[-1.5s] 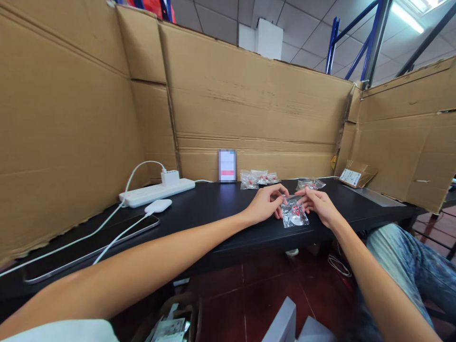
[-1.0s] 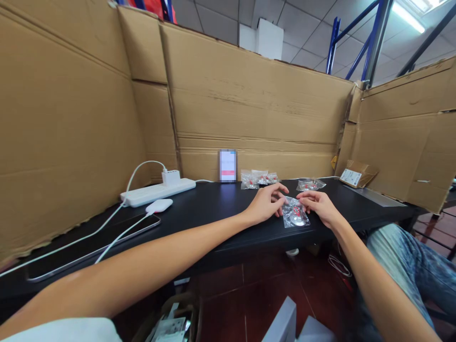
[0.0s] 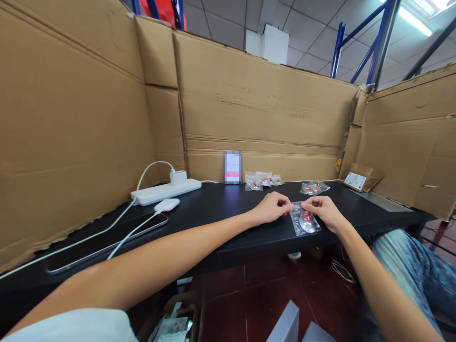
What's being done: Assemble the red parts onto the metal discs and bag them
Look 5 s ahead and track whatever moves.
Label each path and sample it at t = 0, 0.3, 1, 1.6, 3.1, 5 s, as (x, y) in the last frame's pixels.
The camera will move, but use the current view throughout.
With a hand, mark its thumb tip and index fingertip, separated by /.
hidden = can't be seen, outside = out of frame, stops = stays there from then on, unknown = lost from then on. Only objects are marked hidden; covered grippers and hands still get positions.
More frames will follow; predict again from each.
clear bag of assembled discs: (304, 219) (300, 215) (264, 193) hidden (258, 189) (258, 189)
clear zip bag: (311, 188) (311, 188) (311, 188) (309, 188) (290, 194) (286, 189)
left hand: (294, 207)/(290, 215) (290, 203)/(285, 211) (254, 187)/(253, 191) (262, 184)/(265, 184) (292, 192)/(285, 191) (292, 197)/(293, 189)
right hand: (301, 205)/(304, 211) (302, 202)/(303, 204) (308, 199)/(308, 200) (299, 200)/(304, 194) (298, 196)/(298, 199) unknown

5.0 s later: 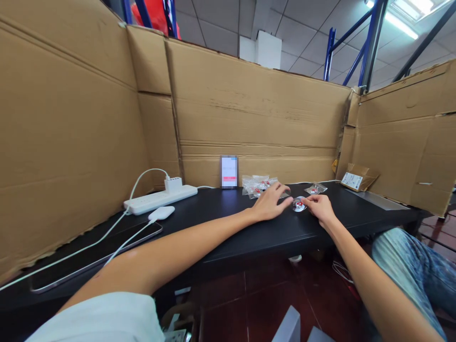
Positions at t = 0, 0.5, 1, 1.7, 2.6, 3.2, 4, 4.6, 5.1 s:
shiny metal disc: hidden (294, 204) (284, 201) (288, 200) (295, 204) (295, 205) hidden hidden (281, 204)
shiny metal disc: hidden (302, 208) (299, 208) (288, 207) hidden hidden (300, 206) (294, 203) (291, 202)
left hand: (290, 199)/(291, 191) (298, 209)/(298, 207) (285, 200)/(288, 197) (286, 202)/(291, 197) (290, 206)/(299, 207) (296, 211)/(302, 211) (297, 211)/(301, 211) (286, 203)/(292, 201) (281, 203)/(281, 201)

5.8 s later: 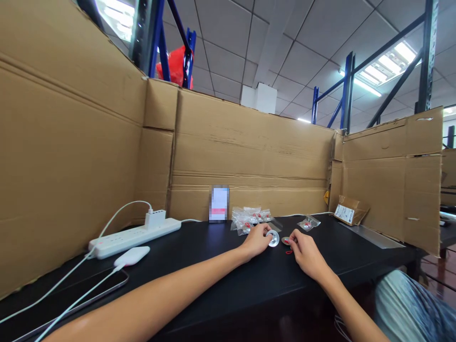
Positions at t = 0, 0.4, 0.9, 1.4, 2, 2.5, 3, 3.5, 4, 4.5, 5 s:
shiny metal disc: (273, 238) (272, 239) (273, 239) (273, 239) (277, 241) (284, 243) stops
left hand: (271, 236)/(273, 235) (272, 236)/(275, 236) (272, 237)/(274, 237) (271, 237)/(274, 237) (279, 238)/(277, 240) (283, 239)/(283, 244) (288, 241)/(291, 245) (291, 249)/(292, 244) (285, 248)/(288, 243) (284, 244)/(287, 243) (286, 242)/(288, 243)

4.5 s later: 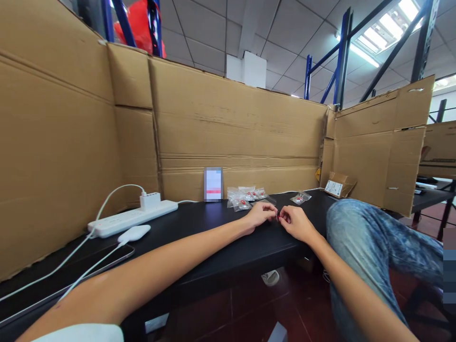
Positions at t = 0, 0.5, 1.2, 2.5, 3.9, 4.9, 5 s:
right hand: (282, 219)/(281, 220) (282, 219)/(281, 220) (283, 220)/(281, 220) (283, 216)/(280, 211) (288, 209)/(284, 208) (282, 220)/(281, 219) (283, 219)/(282, 218)

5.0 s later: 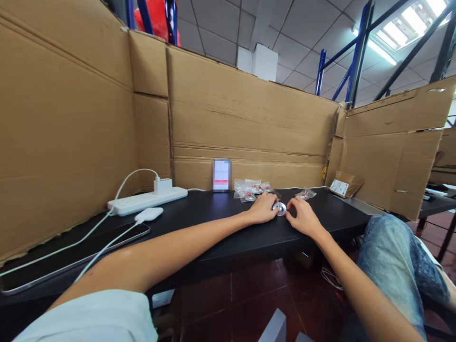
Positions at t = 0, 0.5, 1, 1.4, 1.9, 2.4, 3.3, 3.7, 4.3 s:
shiny metal disc: (280, 208) (277, 199) (283, 205) (286, 206) (288, 207) stops
left hand: (280, 209)/(279, 207) (277, 198)/(278, 198) (285, 204)/(285, 208) (290, 208)/(287, 211) (290, 210)/(290, 210) (291, 211)/(288, 212) (292, 213)/(288, 213) (291, 210)/(287, 209) (290, 211)/(286, 207)
right hand: (287, 213)/(287, 212) (291, 207)/(288, 207) (292, 204)/(285, 204) (291, 207)/(286, 208) (293, 206)/(291, 208) (292, 208)/(290, 210) (290, 210)/(289, 212) (291, 210)/(286, 210) (286, 210)/(287, 208)

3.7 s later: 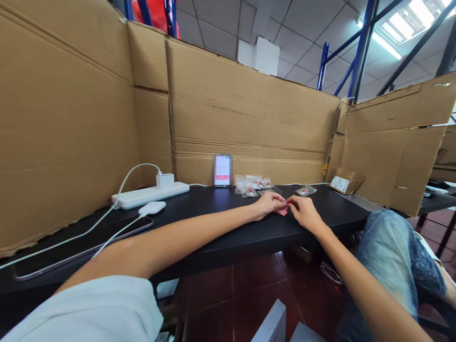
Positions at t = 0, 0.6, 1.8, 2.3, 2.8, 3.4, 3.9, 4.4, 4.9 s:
shiny metal disc: (288, 204) (290, 203) (293, 200) (293, 195) (287, 198) (290, 199) stops
shiny metal disc: hidden hidden (271, 204) (280, 200) (282, 200) (282, 200) (288, 204) stops
left hand: (291, 205)/(287, 205) (290, 206)/(286, 202) (270, 198)/(271, 197) (283, 197)/(280, 197) (286, 196)/(283, 196) (286, 193)/(284, 195) (291, 197)/(286, 200) stops
right hand: (290, 205)/(286, 205) (286, 205)/(287, 203) (295, 195)/(294, 198) (295, 195)/(293, 193) (287, 205)/(285, 197) (288, 203)/(290, 196) (287, 206)/(289, 204) (289, 208)/(291, 208) (291, 207)/(292, 205)

